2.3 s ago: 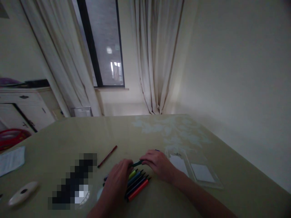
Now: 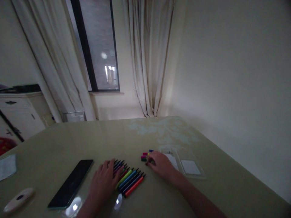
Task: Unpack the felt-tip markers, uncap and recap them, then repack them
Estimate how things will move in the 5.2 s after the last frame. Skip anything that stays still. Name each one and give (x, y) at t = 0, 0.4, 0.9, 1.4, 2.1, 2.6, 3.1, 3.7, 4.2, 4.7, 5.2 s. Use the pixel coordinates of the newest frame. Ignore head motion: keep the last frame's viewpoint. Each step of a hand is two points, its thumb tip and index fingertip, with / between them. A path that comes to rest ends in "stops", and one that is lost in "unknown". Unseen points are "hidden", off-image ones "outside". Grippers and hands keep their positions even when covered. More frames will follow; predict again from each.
orange marker: (135, 186) (135, 186) (133, 182) (133, 175) (136, 171) (138, 173) (142, 176) (145, 194) (141, 197) stops
yellow marker: (124, 178) (129, 175) (128, 174) (127, 169) (124, 167) stops
navy marker: (132, 183) (134, 182) (131, 179) (128, 173) hidden hidden hidden (129, 175) stops
orange marker cap: hidden hidden hidden hidden (156, 161) (150, 169) (148, 174) (153, 190) stops
brown marker cap: (147, 163) (148, 163) (148, 163) (148, 163) (148, 163) (148, 163) (148, 163) (150, 168) (152, 171) stops
left hand: (120, 168)/(115, 161) (138, 193)/(125, 168) (130, 180)/(123, 163) (128, 172)/(124, 155) (134, 173)/(134, 170) (136, 175)/(139, 172) (140, 179)/(143, 175) (145, 196)/(146, 198) (108, 164)/(112, 161) (108, 164)/(111, 163) (104, 163)/(104, 164)
right hand: (149, 163)/(148, 163) (156, 161)/(154, 159) (162, 161)/(162, 158) (159, 157)/(156, 155) (156, 160)/(155, 161) (153, 169)/(150, 168) (150, 173)/(148, 173) (154, 173)/(146, 163) (154, 174)/(151, 174) stops

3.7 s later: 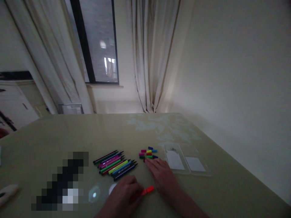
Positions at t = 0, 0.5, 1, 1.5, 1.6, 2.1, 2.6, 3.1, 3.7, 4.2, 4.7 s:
brown marker: (105, 156) (109, 154) (109, 154) (104, 157) (104, 154) (135, 167) (139, 172) (136, 182) (132, 196) stops
dark green marker: (106, 158) (106, 158) (106, 158) (106, 158) (106, 158) (106, 158) (106, 158) (106, 158) (109, 157) (120, 155) (137, 167)
brown marker cap: (148, 165) (150, 169) (149, 172) (150, 171) (152, 167) (152, 164) (148, 170) (144, 180) (145, 187) stops
dark green marker cap: (142, 157) (142, 157) (142, 157) (142, 157) (142, 157) (142, 157) (142, 157) (144, 160) (145, 163) (149, 164) (148, 165)
left hand: (142, 194)/(143, 197) (103, 160)/(108, 157) (104, 160)/(107, 159) (99, 158)/(100, 159) (99, 157)/(101, 156) (130, 169)/(132, 166) (136, 174)/(138, 171) (130, 185)/(132, 185) (99, 161)/(102, 157) (113, 160)/(116, 157) (128, 168)/(131, 164)
right hand: (152, 171)/(144, 160) (152, 171)/(149, 171) (152, 173)/(148, 173) (153, 173)/(149, 172) (154, 171)/(149, 169) (153, 165)/(149, 164) (151, 168)/(149, 168) (149, 167)/(140, 156) (148, 166)/(145, 165) (152, 166)/(148, 163) (153, 166)/(149, 163)

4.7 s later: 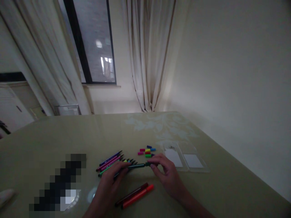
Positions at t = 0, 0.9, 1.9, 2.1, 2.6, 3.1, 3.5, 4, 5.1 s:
dark green marker: (135, 167) (136, 171) (135, 189) stops
green marker: (111, 166) (111, 166) (113, 163) (115, 160) (135, 170) (138, 176) (137, 184) (134, 187) (134, 187)
dark red marker: (113, 168) (113, 168) (113, 168) (113, 168) (113, 168) (113, 168) (113, 168) (116, 166) (135, 171)
dark green marker cap: (147, 164) (147, 166) (148, 181) stops
green marker cap: (148, 156) (148, 156) (149, 164) (149, 165) (147, 166) (144, 173) (145, 179) stops
dark red marker cap: (148, 153) (148, 153) (148, 153) (148, 153) (148, 153) (148, 153) (148, 157) (148, 162) (146, 166)
left hand: (127, 168)/(130, 164) (135, 173)/(136, 173) (108, 166)/(110, 167) (110, 163)/(112, 165) (129, 173)/(131, 172) (136, 176)/(138, 177) (136, 186)/(137, 189) (112, 166)/(114, 169) (131, 171)/(134, 173)
right hand: (152, 164)/(148, 162) (151, 165)/(149, 163) (151, 164)/(147, 163) (151, 164)/(148, 163) (149, 166)/(146, 165) (145, 170)/(142, 170) (150, 160)/(144, 154) (150, 162)/(146, 162) (147, 167)/(144, 166)

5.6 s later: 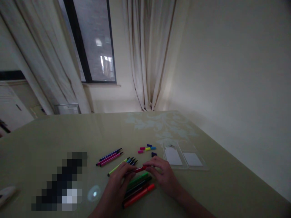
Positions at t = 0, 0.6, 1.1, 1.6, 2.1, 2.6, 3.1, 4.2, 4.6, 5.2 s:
dark red marker: (137, 170) (137, 177) (131, 176) stops
yellow marker: (118, 167) (118, 167) (121, 164) (132, 164) (137, 166) (139, 170) (136, 179) stops
magenta marker: (111, 159) (111, 159) (111, 159) (111, 159) (111, 159) (111, 159) (116, 157) (123, 157) (127, 158) (135, 175)
dark red marker cap: (145, 168) (142, 173) (143, 170) stops
yellow marker cap: (148, 149) (148, 154) (147, 159) (146, 159) (146, 163) (146, 164) (146, 172) stops
magenta marker cap: (142, 148) (142, 148) (142, 148) (142, 148) (142, 148) (142, 148) (141, 148) (134, 150) (134, 152) (142, 171)
left hand: (135, 171)/(138, 172) (135, 179)/(136, 180) (114, 166)/(117, 169) (126, 166)/(129, 165) (131, 170)/(134, 169) (135, 173)/(136, 174) (123, 165)/(123, 165) (117, 160)/(118, 158) (121, 161)/(123, 160) (131, 177)/(130, 177)
right hand: (145, 167)/(142, 166) (150, 157)/(146, 148) (151, 157)/(147, 157) (148, 160)/(146, 159) (147, 162)/(145, 162) (147, 160)/(145, 160) (141, 150)/(142, 151) (135, 151)/(134, 151) (133, 151)/(133, 152) (143, 147)/(143, 147)

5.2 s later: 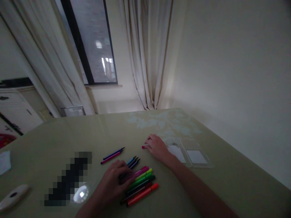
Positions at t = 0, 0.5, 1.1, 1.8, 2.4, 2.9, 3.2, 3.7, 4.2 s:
pink marker: (112, 157) (115, 157) (125, 157) (129, 156) (134, 173) stops
light blue marker: (130, 162) (130, 162) (130, 162) (130, 162) (129, 163) (128, 158) (129, 160) (132, 162) (136, 176)
pink marker cap: (144, 147) (139, 149) (138, 149) (137, 151) (145, 164) stops
light blue marker cap: hidden hidden hidden hidden (154, 146) (143, 150) (140, 153) (138, 158) (144, 167)
left hand: (134, 175)/(133, 175) (110, 161)/(111, 162) (120, 159)/(121, 160) (126, 159)/(127, 159) (125, 163)/(127, 165) (122, 162)/(123, 162) (124, 162)/(125, 162) (129, 166)/(130, 165) (133, 171)/(132, 175)
right hand: (145, 145)/(145, 146) (141, 150)/(138, 150) (139, 149)/(137, 150) (136, 149)/(135, 151) (157, 147)/(156, 147) (144, 151)/(143, 150) (141, 154)/(140, 153) (139, 156)/(137, 157) (159, 155)/(157, 154)

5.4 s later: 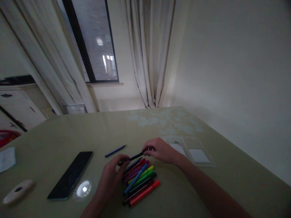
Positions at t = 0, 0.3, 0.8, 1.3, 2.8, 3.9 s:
black marker: (133, 158) (135, 158) (138, 159) (126, 159) stops
navy marker: (132, 167) (132, 166) (131, 165) (131, 164) (133, 153) (131, 164)
black marker cap: (141, 154) (141, 153) (145, 151) (135, 155) stops
navy marker cap: hidden hidden hidden (157, 149) (141, 149) (141, 158)
left hand: (129, 161)/(130, 159) (131, 162)/(133, 160) (133, 165)/(134, 164) (127, 163)/(128, 165) (126, 157)/(127, 153) (111, 155)/(113, 152)
right hand: (144, 155)/(142, 154) (143, 152)/(141, 153) (144, 145)/(143, 149) (160, 150)/(158, 150) (142, 150)/(141, 149) (153, 145)/(151, 145)

